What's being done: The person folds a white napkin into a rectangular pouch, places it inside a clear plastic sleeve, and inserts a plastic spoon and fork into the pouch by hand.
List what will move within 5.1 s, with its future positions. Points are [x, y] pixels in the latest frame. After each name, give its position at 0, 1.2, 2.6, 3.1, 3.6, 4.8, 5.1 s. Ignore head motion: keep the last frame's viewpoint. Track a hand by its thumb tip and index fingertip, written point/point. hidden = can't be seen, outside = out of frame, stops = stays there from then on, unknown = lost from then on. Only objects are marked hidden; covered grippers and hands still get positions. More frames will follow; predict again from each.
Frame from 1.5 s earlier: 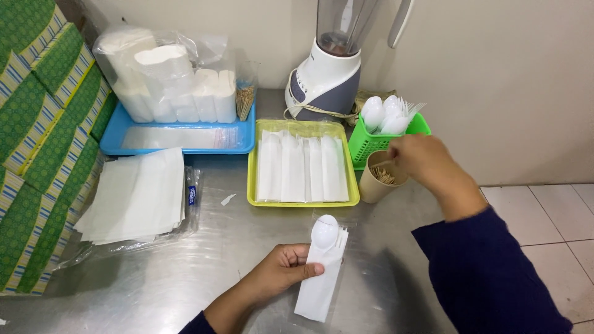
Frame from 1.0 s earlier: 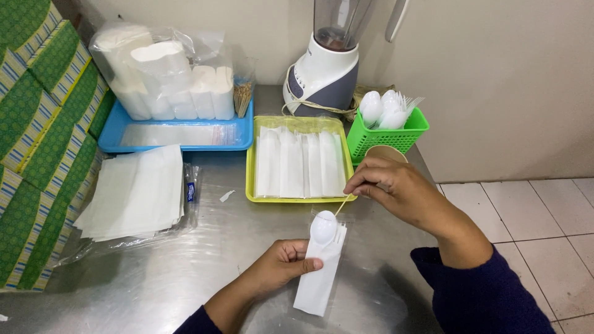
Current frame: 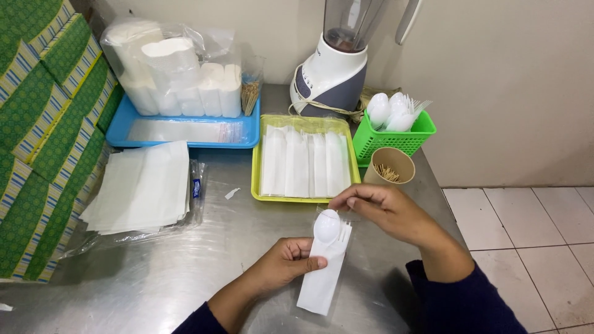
sleeved napkin pouch with spoon and fork: [324, 261] [322, 228] [331, 215] [320, 199] [278, 145] [263, 154] [266, 150]
left hand: [326, 263]/[336, 254] [322, 255]/[332, 245] [326, 257]/[327, 256] [315, 244]/[320, 229] [251, 196]/[252, 176] [259, 203]/[262, 187] [264, 205]/[262, 181]
right hand: [348, 201]/[331, 205] [339, 205]/[345, 165] [330, 226]/[324, 213] [320, 219]/[317, 210] [281, 161]/[288, 156] [269, 177]/[270, 174] [276, 178]/[281, 174]

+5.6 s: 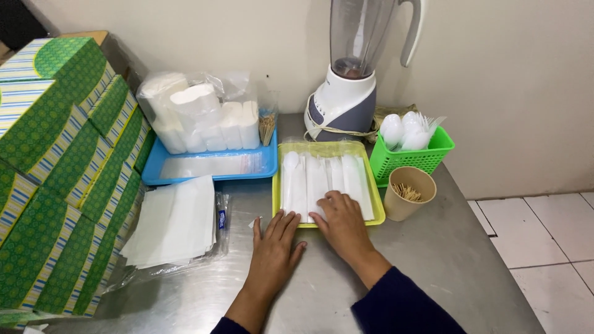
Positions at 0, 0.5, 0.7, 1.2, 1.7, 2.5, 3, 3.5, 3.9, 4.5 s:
white paper napkin: [175, 222] [175, 222] [175, 222] [175, 222] [175, 222] [175, 222] [175, 222] [175, 222] [181, 210] [228, 186]
left hand: [304, 243]/[300, 217] [304, 242]/[299, 216] [304, 242]/[299, 215] [302, 239]/[297, 215] [300, 237]/[295, 213] [308, 244]/[302, 210] [311, 246]/[306, 214] [221, 212]/[206, 195] [200, 213]/[199, 216] [239, 208]/[241, 211]
right hand: [311, 215]/[319, 204] [331, 211]/[344, 202] [331, 212]/[344, 201] [335, 216]/[350, 215] [336, 215]/[352, 212] [317, 234]/[328, 203] [311, 244]/[310, 212] [311, 243]/[311, 210] [310, 245]/[311, 211] [308, 245]/[307, 219]

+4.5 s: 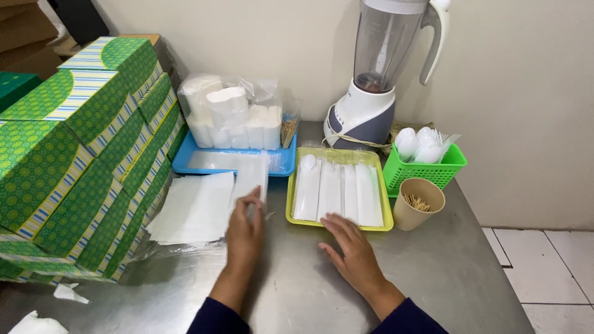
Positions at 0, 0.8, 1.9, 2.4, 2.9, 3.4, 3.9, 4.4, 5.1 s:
white paper napkin: [251, 182] [337, 243] [333, 238] [318, 237] [321, 238] [320, 238] [326, 291] [331, 294] [332, 282]
left hand: [259, 203]/[260, 206] [305, 228]/[306, 214] [296, 214]/[292, 214] [254, 208]/[242, 202] [253, 210]/[263, 202] [245, 195]/[262, 199] [264, 226]/[268, 221] [269, 241]/[270, 226] [322, 288]/[324, 249]
right hand: [321, 246]/[322, 220] [355, 232]/[353, 217] [369, 216]/[376, 214] [369, 240]/[385, 220] [377, 242]/[375, 235] [393, 310]/[389, 310] outside outside [325, 310]/[328, 254]

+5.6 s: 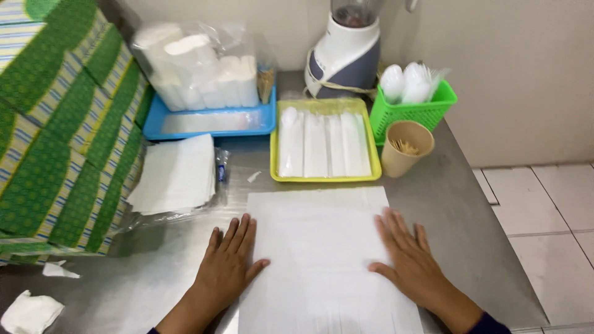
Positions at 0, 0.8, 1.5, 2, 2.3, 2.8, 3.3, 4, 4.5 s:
empty clear plastic sleeve: [212, 122] [212, 122] [223, 119] [249, 184] [313, 256] [448, 220] [443, 199] [456, 224] [456, 224]
left hand: [267, 262]/[252, 221] [220, 127]/[229, 121] [220, 109]/[219, 107] [274, 172]/[273, 157] [312, 225]/[306, 207] [311, 250]/[313, 228] [274, 266]/[276, 245] [286, 266]/[290, 241] [279, 282]/[271, 241]
right hand: [368, 264]/[377, 218] [402, 261]/[396, 247] [397, 259]/[393, 239] [377, 245]/[372, 224] [344, 262]/[340, 218] [449, 221]/[453, 213] [455, 202]/[456, 187] [380, 242]/[375, 223] [351, 320]/[349, 259]

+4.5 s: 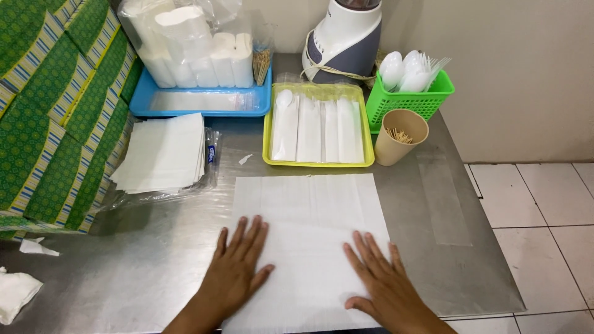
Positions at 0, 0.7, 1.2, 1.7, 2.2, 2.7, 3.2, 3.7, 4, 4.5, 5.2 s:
white paper napkin: [307, 250] [322, 275] [332, 259] [330, 260] [316, 239] stops
left hand: [273, 267]/[266, 225] [250, 306]/[251, 308] [259, 228]/[263, 217] [267, 217]/[269, 204] [307, 263]/[317, 236] [279, 214]/[279, 190] [270, 157]/[268, 155] [277, 153]/[274, 137] [282, 153]/[274, 145] [278, 154]/[272, 145] [294, 153]/[286, 140]

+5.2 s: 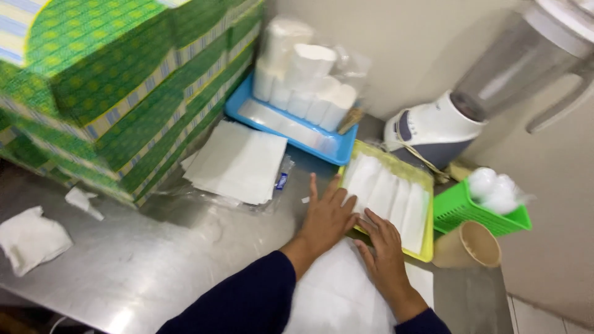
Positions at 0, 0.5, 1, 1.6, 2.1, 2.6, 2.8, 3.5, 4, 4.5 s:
white paper napkin: [343, 302] [343, 302] [343, 302] [343, 302] outside [344, 311] [335, 306] [342, 325] [347, 299] [351, 295]
left hand: [357, 215]/[353, 199] [347, 295]/[363, 268] [355, 324]/[379, 292] [283, 308]/[305, 256] outside [335, 222]/[339, 212] [323, 223]/[331, 214] outside/[303, 318] [258, 297]/[270, 286] [277, 296]/[275, 258]
right hand: [356, 241]/[358, 219] [401, 321]/[391, 302] outside/[394, 314] outside/[429, 320] outside [438, 280]/[436, 280] [415, 274]/[418, 275] outside outside outside/[428, 322]

